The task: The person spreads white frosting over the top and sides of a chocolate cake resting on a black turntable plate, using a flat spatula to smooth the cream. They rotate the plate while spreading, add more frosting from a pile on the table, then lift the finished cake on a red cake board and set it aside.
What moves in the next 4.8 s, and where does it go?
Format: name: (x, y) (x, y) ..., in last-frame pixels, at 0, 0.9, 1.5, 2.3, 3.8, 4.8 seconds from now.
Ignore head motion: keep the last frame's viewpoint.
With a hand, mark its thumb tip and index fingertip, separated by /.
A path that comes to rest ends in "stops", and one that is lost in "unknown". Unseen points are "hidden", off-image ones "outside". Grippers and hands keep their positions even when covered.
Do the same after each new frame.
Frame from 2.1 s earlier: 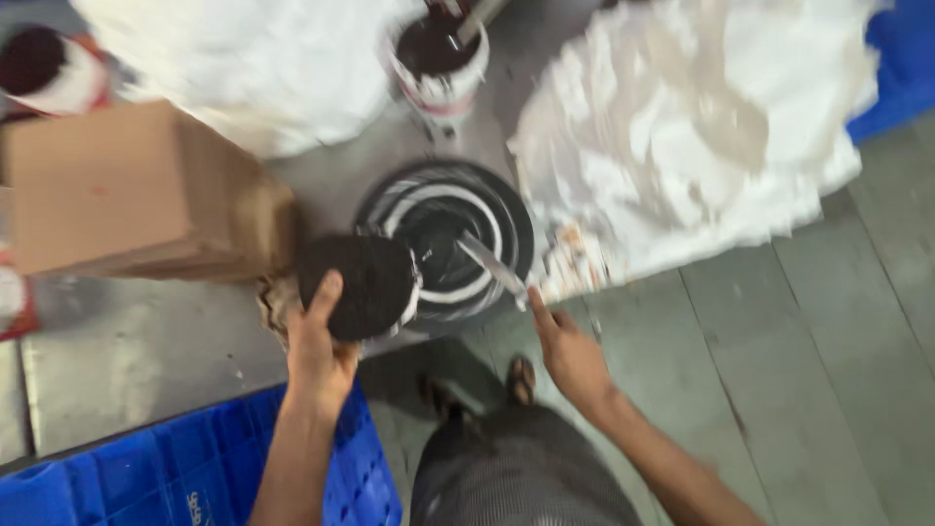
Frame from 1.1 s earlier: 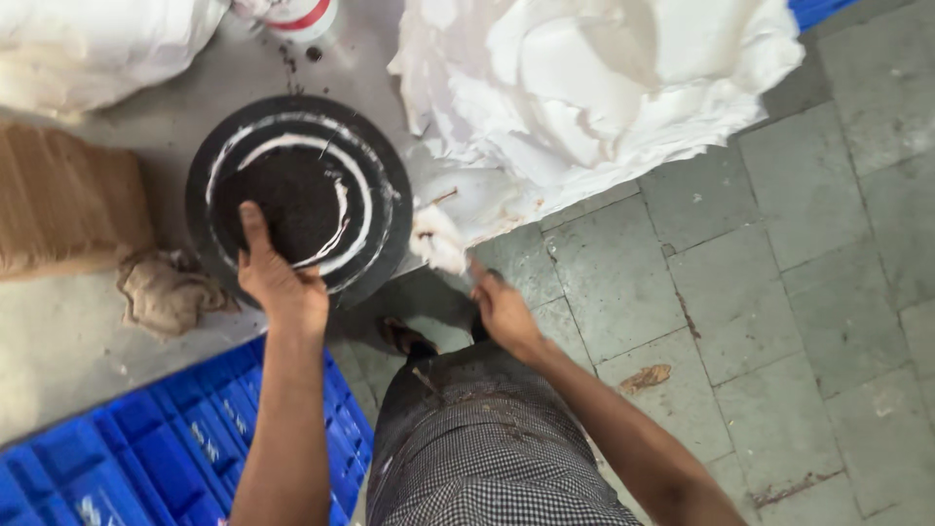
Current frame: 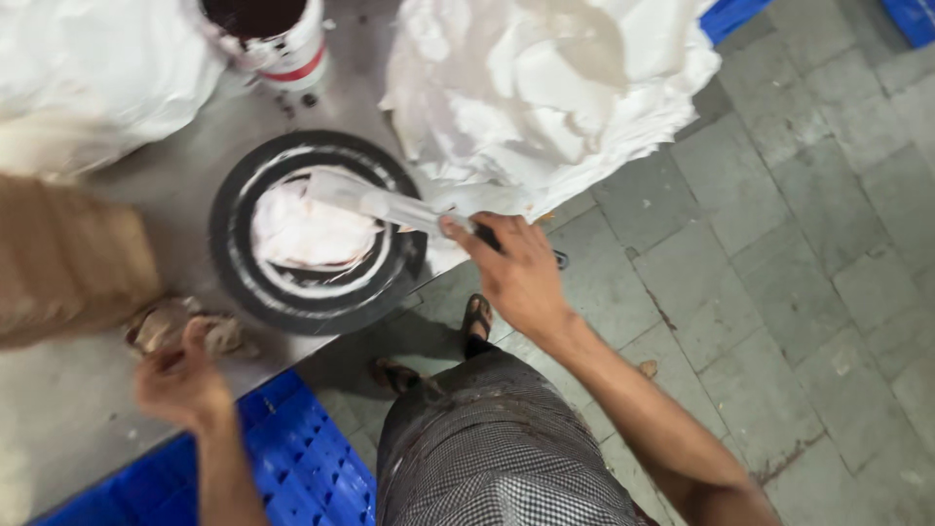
flat metal spatula with black handle: (421, 218) (520, 173) (559, 123) (625, 128) (396, 203) (391, 249)
left hand: (203, 325)/(182, 336) (190, 330)/(183, 325) (253, 298)/(262, 303) (287, 326)/(292, 326) (292, 325)/(295, 324) (211, 290)/(225, 268)
right hand: (494, 255)/(456, 224) (527, 180)/(523, 163) (575, 148)/(573, 116) (643, 157)/(633, 133) (455, 235)/(422, 218) (433, 273)/(395, 253)

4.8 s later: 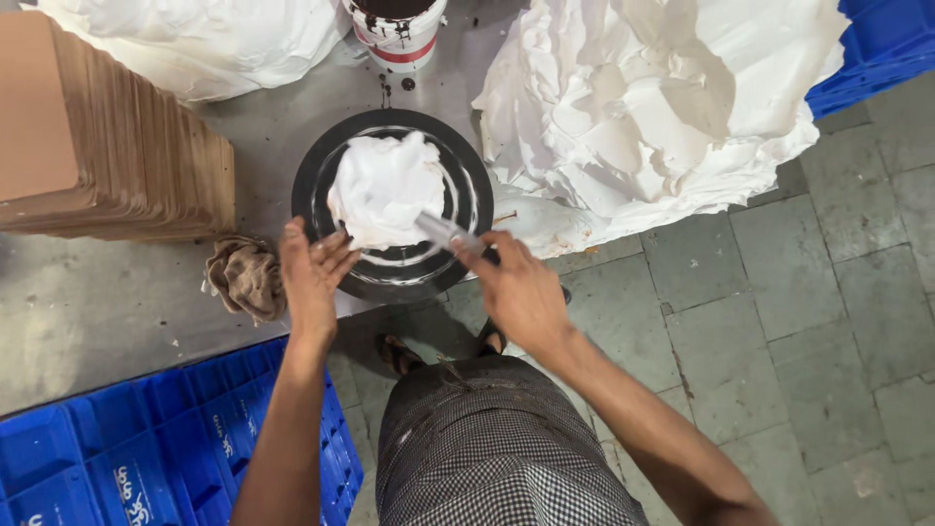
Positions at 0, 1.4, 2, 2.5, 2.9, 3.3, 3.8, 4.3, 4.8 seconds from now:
round chocolate cake: (387, 190) (390, 199) (384, 199) (386, 196) (392, 210) (385, 196) (376, 195) (402, 190) (403, 185)
black turntable plate: (392, 205) (392, 210) (382, 213) (386, 207) (387, 212) (381, 203) (368, 206) (406, 198) (422, 190)
flat metal spatula with black handle: (456, 238) (452, 267) (477, 220) (467, 233) (467, 242) (425, 273) (638, 168) (572, 110) (344, 175)
left hand: (286, 233)/(298, 217) (313, 265)/(322, 283) (340, 267)/(360, 262) (377, 309)/(379, 298) (376, 309)/(380, 306) (358, 306)/(362, 305) (405, 301)/(397, 298) (343, 277)/(343, 270) (367, 270)/(373, 267)
right hand: (488, 271)/(459, 242) (488, 290)/(458, 266) (519, 259)/(498, 234) (511, 270)/(485, 247) (510, 279)/(484, 257) (484, 306)/(462, 284) (652, 208)/(647, 181) (609, 152)/(594, 125) (386, 178)/(364, 171)

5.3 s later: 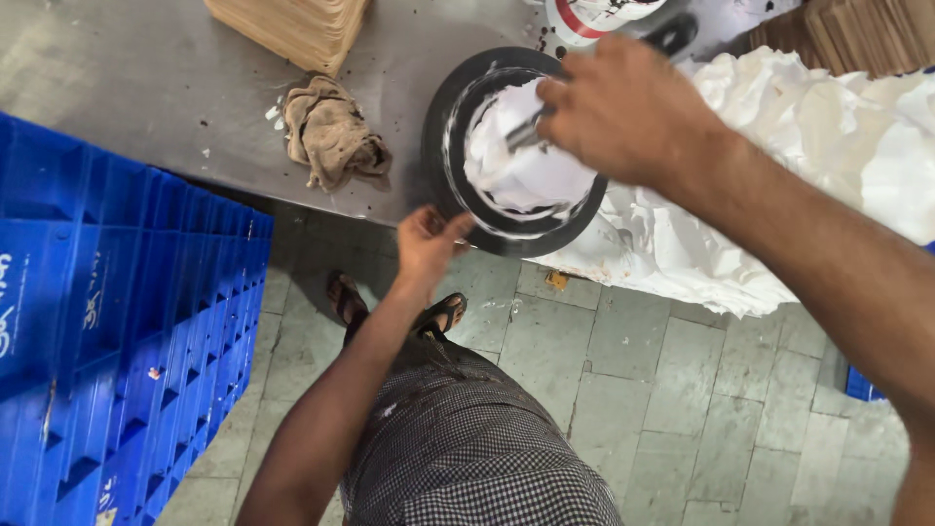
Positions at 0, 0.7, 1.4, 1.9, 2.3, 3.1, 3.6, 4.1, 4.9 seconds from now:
round chocolate cake: (526, 150) (522, 152) (521, 155) (519, 153) (515, 151) (513, 157) (513, 170) (517, 138) (530, 146)
black turntable plate: (513, 152) (511, 153) (515, 159) (516, 160) (517, 158) (516, 159) (515, 161) (535, 154) (537, 161)
flat metal spatula with black handle: (562, 105) (571, 154) (545, 150) (545, 173) (536, 173) hidden hidden (572, 111) (725, 382)
left hand: (468, 215)/(457, 213) (447, 184)/(435, 176) (452, 193)/(432, 183) (446, 184)/(434, 179) (444, 180)/(434, 176) (440, 169)/(424, 162) (451, 207)/(441, 206) (346, 44)/(373, 61) (392, 166)/(390, 131)
right hand: (576, 122)/(576, 125) (571, 163)/(581, 154) (571, 139)/(570, 131) (566, 157)/(573, 142) (574, 156)/(581, 155) (582, 161)/(588, 166) (571, 144)/(571, 145) (552, 195)/(565, 199) (707, 406)/(713, 409)

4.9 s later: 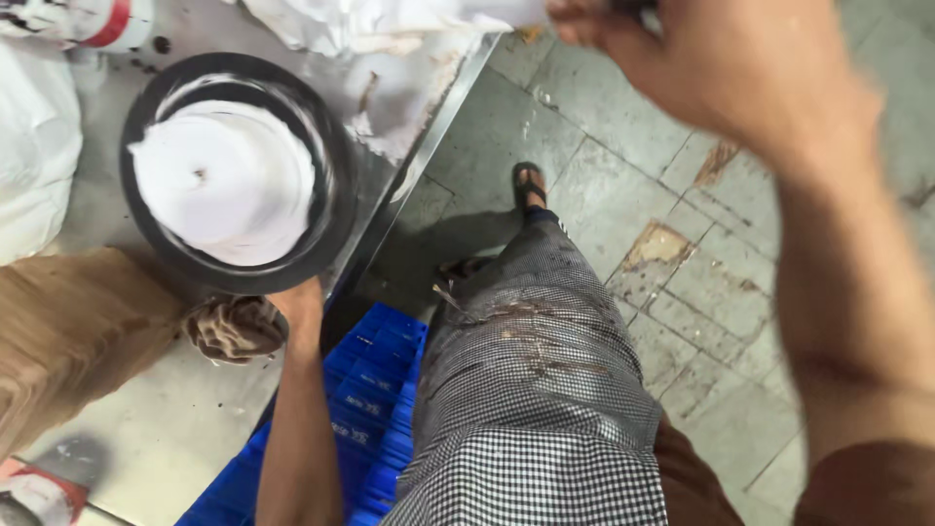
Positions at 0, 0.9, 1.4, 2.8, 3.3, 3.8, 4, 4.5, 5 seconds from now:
round chocolate cake: (219, 180) (239, 162) (226, 166) (234, 178) (220, 174) (183, 159) (187, 160) (219, 214) (220, 207)
black turntable plate: (238, 174) (270, 150) (260, 151) (259, 168) (238, 170) (210, 157) (214, 160) (240, 203) (240, 200)
flat metal spatula with black handle: (562, 7) (578, 68) (566, 67) (479, 82) (440, 98) (479, 114) (421, 135) (515, 174) (468, 111)
left hand: (302, 248)/(269, 241) (242, 288)/(255, 255) (247, 292)/(259, 255) (292, 297)/(303, 270) (323, 260)/(331, 250) (281, 257)/(289, 248) (269, 265)/(275, 252) (286, 312)/(295, 297) (305, 294)/(312, 279)
right hand: (583, 58)/(600, 40) (625, 103)/(622, 84) (617, 100)/(611, 81) (519, 110)/(511, 90) (473, 134)/(454, 113) (521, 161)/(509, 136) (462, 153)/(451, 151) (539, 186)/(537, 200) (506, 136)/(493, 140)

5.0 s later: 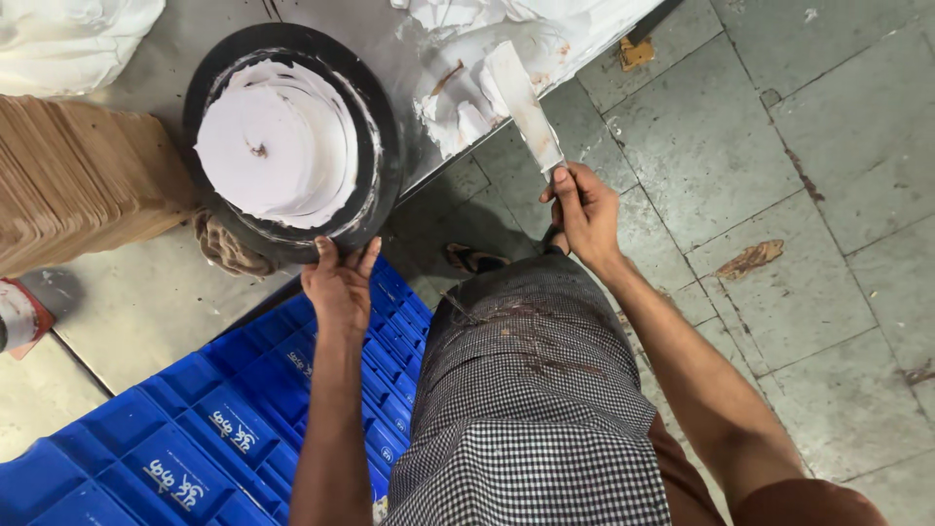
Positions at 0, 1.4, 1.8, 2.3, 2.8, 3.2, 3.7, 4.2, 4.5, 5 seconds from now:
round chocolate cake: (272, 148) (331, 128) (299, 133) stops
black turntable plate: (292, 145) (341, 128) (312, 134) stops
flat metal spatula with black handle: (538, 134) (649, 87) (492, 96) (402, 122) (397, 129) (396, 145) (394, 155) (392, 157) (363, 250) (546, 71)
left hand: (318, 237)/(330, 224) (244, 88)/(267, 98) (579, 258)/(569, 217) (511, 224)/(435, 154) (510, 231)/(436, 156) (509, 245)/(442, 172) (503, 254)/(435, 184) (497, 255)/(432, 186) (478, 275)/(434, 223) (429, 236)/(421, 226)
right hand: (562, 174)/(549, 171) (648, 159)/(637, 128) (541, 137)/(526, 108) (461, 160)/(441, 130) (459, 170)/(433, 138) (465, 185)/(432, 155) (470, 196)/(426, 167) (463, 199)/(424, 171) (457, 253)/(422, 251) (567, 130)/(554, 101)

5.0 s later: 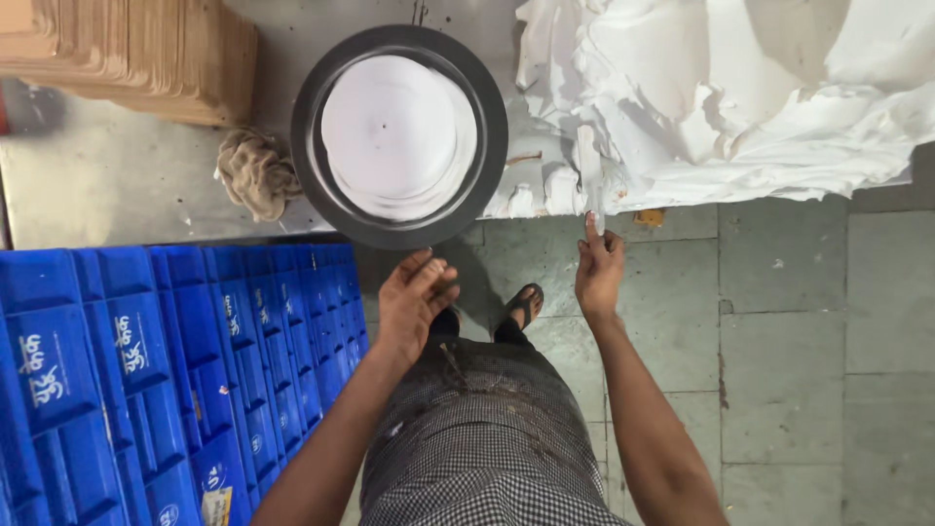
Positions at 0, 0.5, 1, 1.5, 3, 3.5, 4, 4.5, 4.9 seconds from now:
flat metal spatula with black handle: (592, 197) (586, 228) (569, 289) (496, 220) (633, 250) (316, 232) (324, 297) (514, 210) (516, 239)
crumpled brown rag: (259, 174) (259, 174) (259, 174) (259, 174) (269, 168) (242, 255) (233, 200) (258, 164) (277, 171)
left hand: (431, 270)/(428, 257) (375, 241)/(373, 240) (319, 143)/(339, 146) (429, 265)/(427, 257) (325, 193)/(273, 148) (242, 249)/(239, 233) (224, 203)/(204, 181) (264, 144)/(311, 146) outside
right hand: (583, 250)/(586, 223) (586, 277)/(584, 262) (563, 322)/(552, 319) (506, 273)/(517, 224) (596, 319)/(615, 288) (341, 272)/(353, 260) (367, 323)/(376, 311) (546, 277)/(548, 271) (518, 295)/(524, 293)

